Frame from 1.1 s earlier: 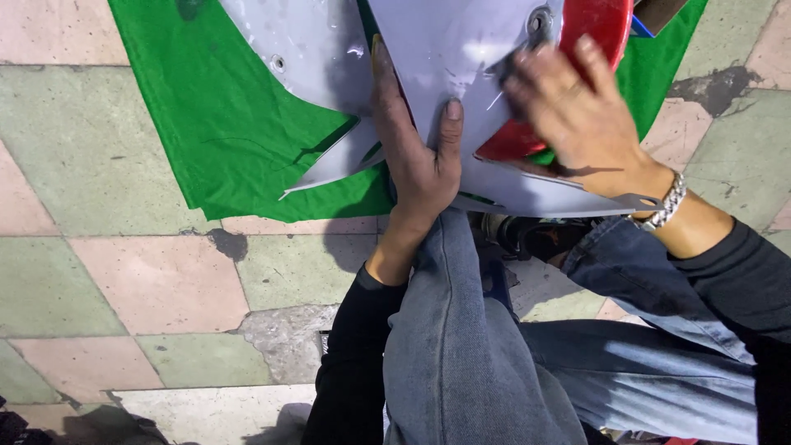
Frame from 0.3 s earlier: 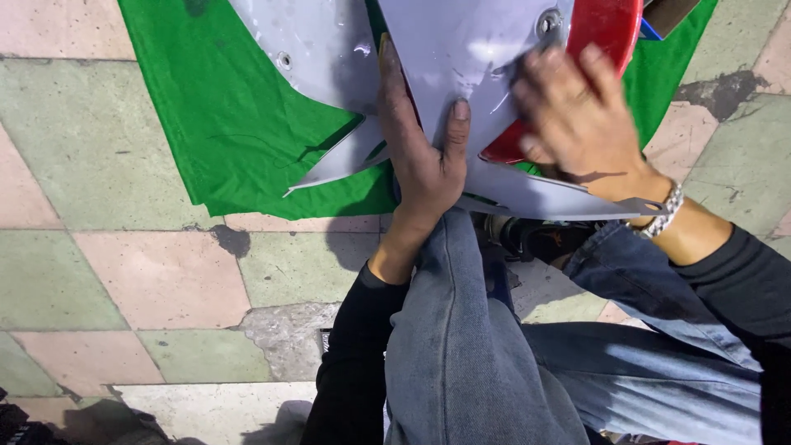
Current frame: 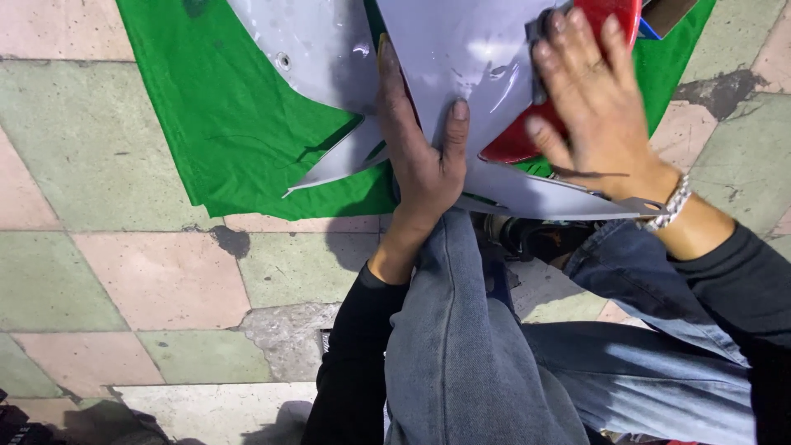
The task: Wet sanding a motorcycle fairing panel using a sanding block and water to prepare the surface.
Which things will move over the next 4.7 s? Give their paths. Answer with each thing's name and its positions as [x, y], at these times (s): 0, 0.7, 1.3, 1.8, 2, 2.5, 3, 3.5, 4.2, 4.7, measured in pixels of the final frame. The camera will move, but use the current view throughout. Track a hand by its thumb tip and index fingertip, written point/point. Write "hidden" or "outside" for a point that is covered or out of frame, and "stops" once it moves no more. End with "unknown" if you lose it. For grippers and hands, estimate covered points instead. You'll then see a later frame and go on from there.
dark gray sandpaper piece: [543, 52] [548, 70] [498, 96] [520, 61] [501, 75] [504, 63] [521, 48] [490, 85] [479, 103] [524, 48]
left hand: [459, 108]/[389, 56] [457, 106]/[389, 56] [454, 109]/[385, 58] [454, 110]/[384, 58] [429, 111]/[381, 62] [500, 145]/[385, 62] stops
right hand: [525, 122]/[542, 43] [527, 134]/[553, 56] [495, 150]/[478, 124] [499, 151]/[502, 74] [497, 161]/[478, 87] [519, 112]/[483, 82] [536, 114]/[503, 59] [514, 107]/[462, 106] [510, 136]/[463, 127] [541, 108]/[515, 38]

